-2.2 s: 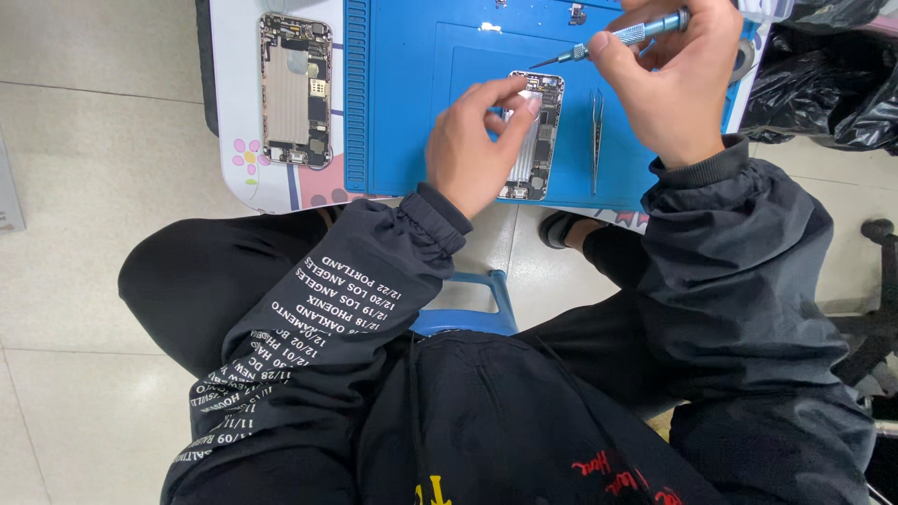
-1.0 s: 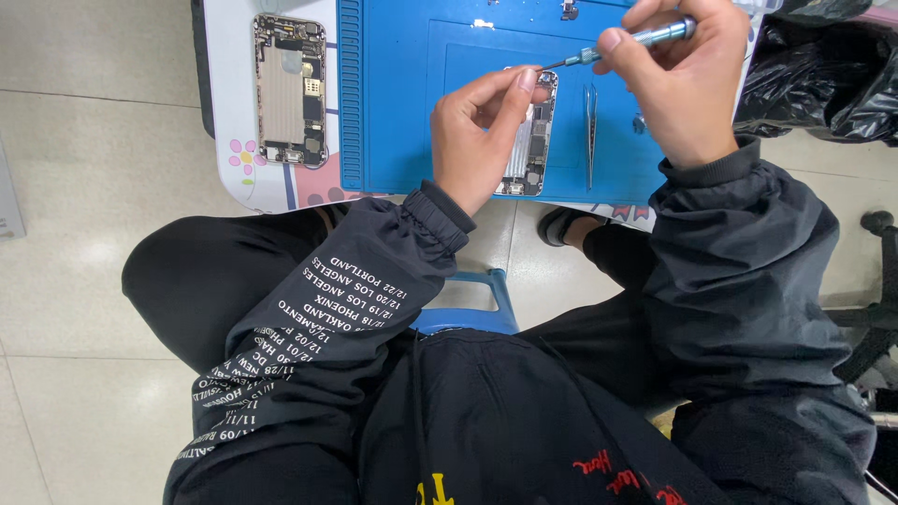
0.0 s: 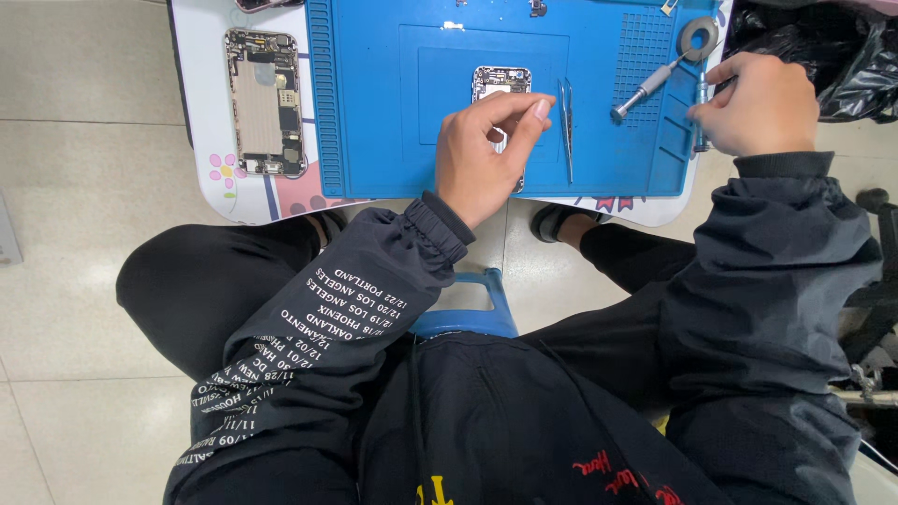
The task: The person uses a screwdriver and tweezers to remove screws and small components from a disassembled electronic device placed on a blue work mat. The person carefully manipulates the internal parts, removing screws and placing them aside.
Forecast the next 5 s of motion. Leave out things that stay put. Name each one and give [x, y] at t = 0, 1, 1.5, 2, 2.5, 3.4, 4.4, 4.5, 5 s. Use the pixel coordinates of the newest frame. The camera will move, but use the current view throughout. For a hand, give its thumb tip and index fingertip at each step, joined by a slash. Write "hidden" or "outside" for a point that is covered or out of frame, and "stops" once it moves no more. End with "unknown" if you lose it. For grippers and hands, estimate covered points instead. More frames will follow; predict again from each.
blue precision screwdriver: [702, 107] [682, 104] stops
curved metal tweezers: [567, 129] [570, 125] [583, 95] [661, 54] [639, 100] [623, 109] [601, 38] [571, 26] [525, 5]
left hand: [541, 107]/[556, 107] [545, 122]/[551, 118] [545, 120]/[548, 122] [540, 116]/[542, 113] [533, 111]/[534, 110] [535, 114]/[538, 114] [513, 126]/[509, 107] [508, 132]/[501, 104] [498, 154]/[491, 109]
right hand: [690, 113]/[710, 85] [573, 120]/[567, 111] [610, 101]/[581, 79] [617, 60]/[616, 26] [580, 107]/[590, 102] [565, 123]/[575, 115] [561, 40]/[561, 27] [547, 34]/[543, 5] [510, 9]/outside

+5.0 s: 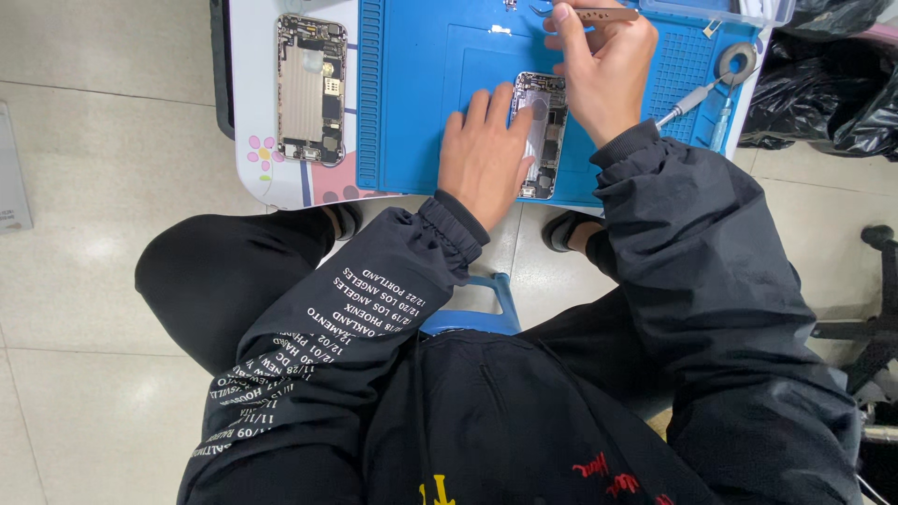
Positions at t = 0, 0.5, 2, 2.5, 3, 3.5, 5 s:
curved metal tweezers: [586, 14] [563, 16] [562, 15] [561, 15] [559, 15] [559, 15] [637, 112]
left hand: [528, 160]/[526, 115] [530, 162]/[522, 116] [532, 162]/[524, 115] [531, 162]/[523, 114] [532, 163]/[524, 114] [532, 163]/[524, 114] [543, 150]/[524, 78]
right hand: [561, 18]/outside [546, 20]/[544, 3] [546, 19]/outside [544, 19]/outside [542, 18]/outside [544, 18]/outside [627, 114]/[630, 80]

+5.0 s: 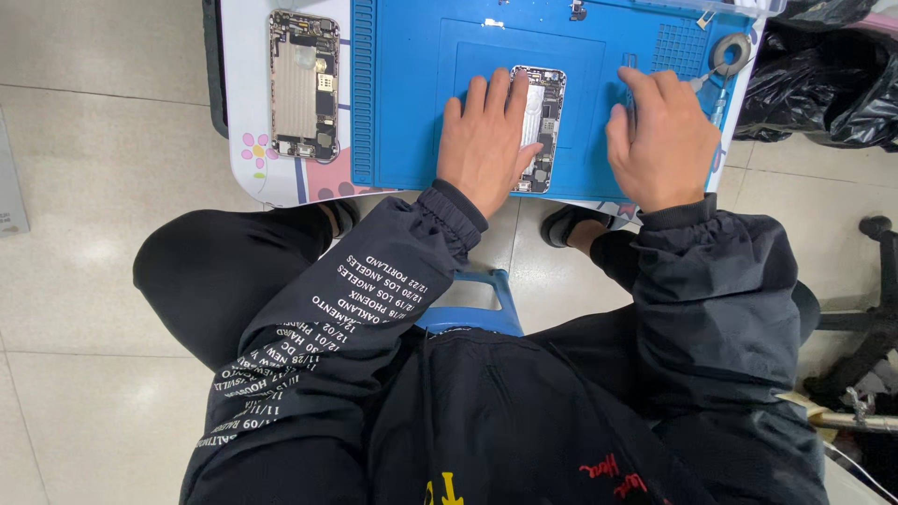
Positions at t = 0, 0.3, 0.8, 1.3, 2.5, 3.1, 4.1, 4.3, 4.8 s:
blue precision screwdriver: [720, 109] [720, 109] [720, 109] [716, 112] [600, 26] [569, 40] hidden hidden [549, 48]
curved metal tweezers: [630, 101] [636, 104] [637, 98] [606, 117] stops
left hand: [539, 143]/[519, 71] [540, 138]/[520, 73] [539, 136]/[516, 92] [540, 137]/[517, 89] [539, 144]/[523, 79] [540, 145]/[521, 88] stops
right hand: [622, 106]/[624, 72] [598, 130]/[623, 77] [600, 120]/[630, 63] [711, 110]/[731, 107] [576, 24]/[590, 23] [545, 42]/[558, 38] [521, 37]/[541, 27] [533, 29]/[535, 8] [548, 29]/[541, 9]

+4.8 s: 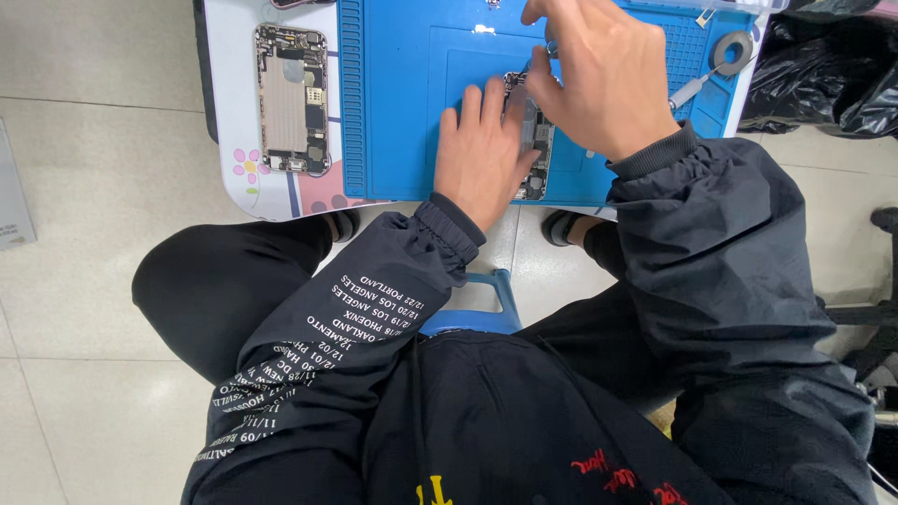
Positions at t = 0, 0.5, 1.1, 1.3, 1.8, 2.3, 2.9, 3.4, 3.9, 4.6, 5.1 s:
right hand: [540, 37]/[532, 17] [522, 38]/[540, 33] [524, 44]/[529, 27] [529, 49]/[533, 32] [534, 46]/[538, 27] [529, 55]/[541, 31] [547, 61]/[546, 39] [544, 58]/[546, 41] [545, 55]/[548, 41] [525, 62]/[545, 41] [546, 54]/[541, 35]

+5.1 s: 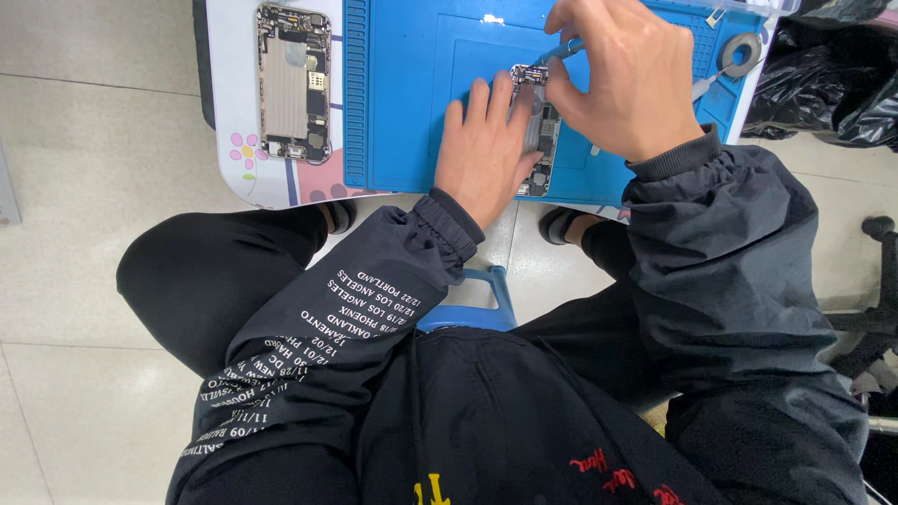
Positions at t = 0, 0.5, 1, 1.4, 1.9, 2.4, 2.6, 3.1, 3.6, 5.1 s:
left hand: [538, 152]/[521, 91] [536, 151]/[520, 93] [538, 151]/[520, 91] [539, 150]/[521, 91] [538, 150]/[521, 92] [537, 150]/[520, 89] [539, 151]/[520, 93] [539, 151]/[522, 90] [526, 120]/[482, 82] [528, 121]/[498, 52]
right hand: [558, 46]/[553, 27] [536, 47]/[550, 22] [552, 40]/[553, 25] [540, 38]/[563, 36] [545, 35]/[544, 23] [537, 37]/[554, 21] [547, 37]/[549, 32] [556, 28]/[560, 12] [539, 39]/[550, 16] [538, 42]/[547, 17]

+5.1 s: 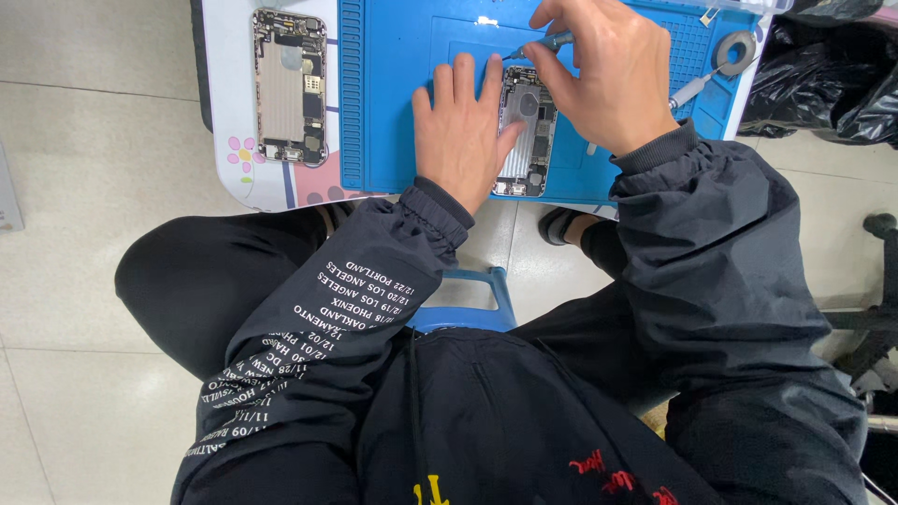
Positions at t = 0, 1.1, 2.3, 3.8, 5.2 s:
blue precision screwdriver: [549, 43] [549, 44] [571, 46] [567, 47] [554, 49]
left hand: [522, 123]/[491, 55] [523, 119]/[491, 55] [527, 131]/[501, 66] [527, 131]/[509, 72] [524, 131]/[510, 70]
right hand: [529, 44]/[537, 18] [537, 42]/[536, 22] [564, 39]/[562, 21] [562, 21]/[554, 24] [543, 40]/outside

